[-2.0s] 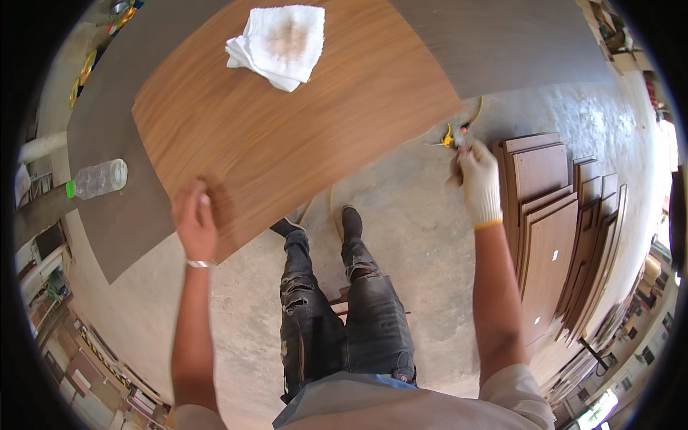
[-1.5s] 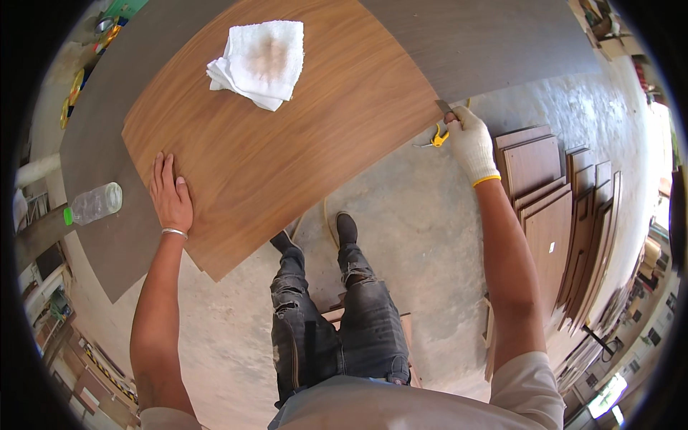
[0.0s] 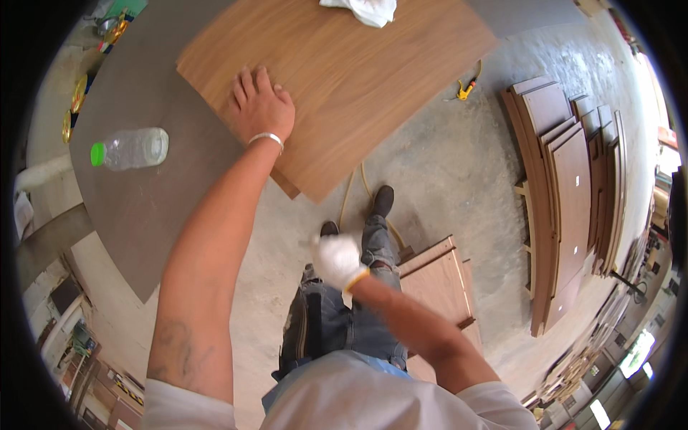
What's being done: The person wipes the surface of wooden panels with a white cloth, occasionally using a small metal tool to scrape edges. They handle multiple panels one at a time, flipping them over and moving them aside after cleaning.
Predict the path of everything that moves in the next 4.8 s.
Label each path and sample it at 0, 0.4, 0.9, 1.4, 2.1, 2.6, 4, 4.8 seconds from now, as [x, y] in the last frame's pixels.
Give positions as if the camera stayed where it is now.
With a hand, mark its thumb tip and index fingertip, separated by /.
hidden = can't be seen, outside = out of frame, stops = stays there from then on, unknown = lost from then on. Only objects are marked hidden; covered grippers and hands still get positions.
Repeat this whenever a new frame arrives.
small metal scraper blade: [316, 241] [405, 141] [485, 57] [447, 79] [466, 67] [393, 127] [357, 167] [303, 270]
left hand: [277, 84]/[262, 65] [267, 93]/[254, 71] [258, 105]/[246, 81] [256, 104]/[245, 79] [265, 98]/[254, 74] [267, 93]/[255, 72] [279, 84]/[263, 65] [277, 86]/[261, 66]
right hand: [319, 247]/[321, 243] [403, 183]/[397, 181] [493, 62]/[488, 62] [464, 80]/[464, 79] [473, 70]/[473, 71] [406, 131]/[411, 130] [363, 179]/[368, 173] [308, 272]/[315, 271]

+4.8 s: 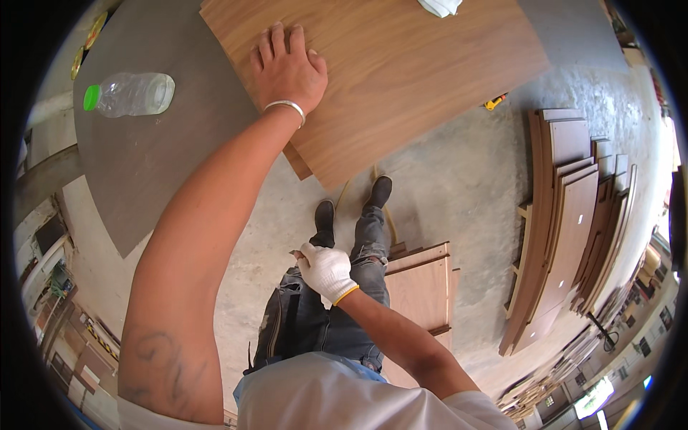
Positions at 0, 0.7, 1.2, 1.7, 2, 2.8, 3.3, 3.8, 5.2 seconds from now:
small metal scraper blade: [296, 254] [280, 240] [174, 113] stops
white cloth: [441, 6] [441, 6] [441, 6] outside [279, 77] [284, 68] [316, 53] [286, 94] [312, 128]
left hand: [309, 50]/[297, 24] [309, 64]/[295, 34] [315, 71]/[299, 43] [334, 74]/[321, 44] [371, 109]/[372, 77] [366, 105]/[369, 78] [355, 115]/[358, 100] [280, 16]/outside [273, 14]/outside
right hand: [301, 255]/[307, 255] [283, 244]/[275, 237] [294, 227]/[286, 216] outside [247, 72]/[231, 66] [249, 75]/[229, 67] [298, 75]/[270, 66] [261, 110]/[249, 90] [280, 142]/[264, 124]

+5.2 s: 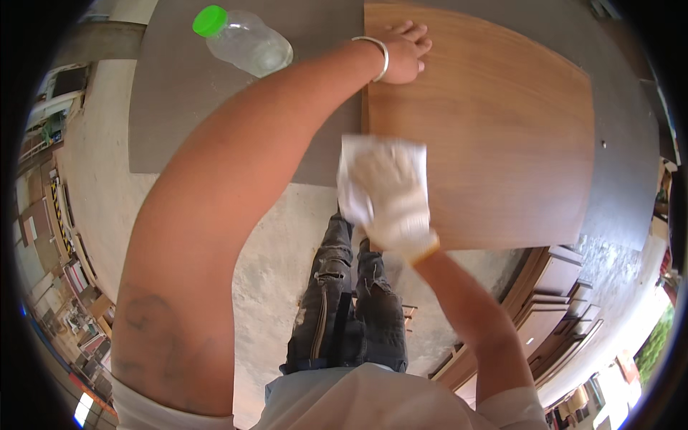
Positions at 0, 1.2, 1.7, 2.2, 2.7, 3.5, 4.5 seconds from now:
white cloth: [382, 177] [508, 225] [467, 235] [390, 238] [443, 240] [568, 224] [559, 57]
left hand: [420, 62]/[426, 41] [433, 69]/[417, 32] unknown
right hand: [363, 191]/[359, 166] [463, 239]/[477, 213] [427, 247]/[436, 222] [384, 255]/[375, 234] [480, 244]/[469, 219] [550, 226]/[565, 218] [539, 55]/[551, 43]

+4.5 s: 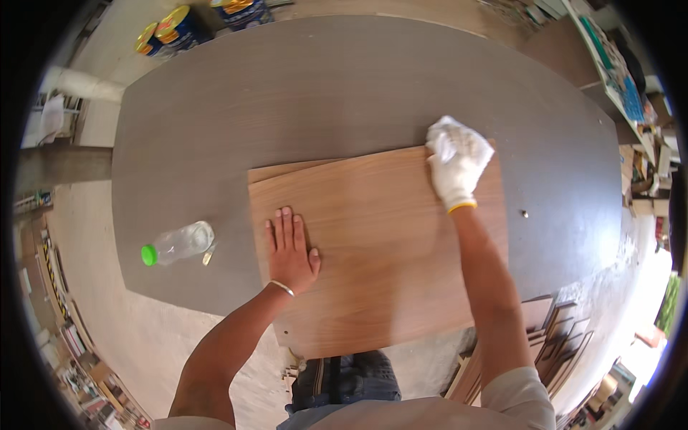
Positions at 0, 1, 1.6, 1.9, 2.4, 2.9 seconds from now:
white cloth: [459, 143] [455, 323] [476, 342] [454, 319] [467, 240] [472, 218]
plain brown wooden panel: [374, 249] [380, 239] [354, 294] [352, 300] [354, 316] [354, 316]
left hand: [313, 247]/[296, 214] [373, 320]/[378, 303] [345, 369]/[348, 356] [347, 378]/[350, 369] [348, 388]/[350, 380] [352, 387]/[356, 380]
right hand: [434, 152]/[450, 129] [441, 337]/[451, 322] [466, 362]/[476, 346] [433, 332]/[445, 314] [448, 253]/[460, 232] [452, 237]/[463, 216]

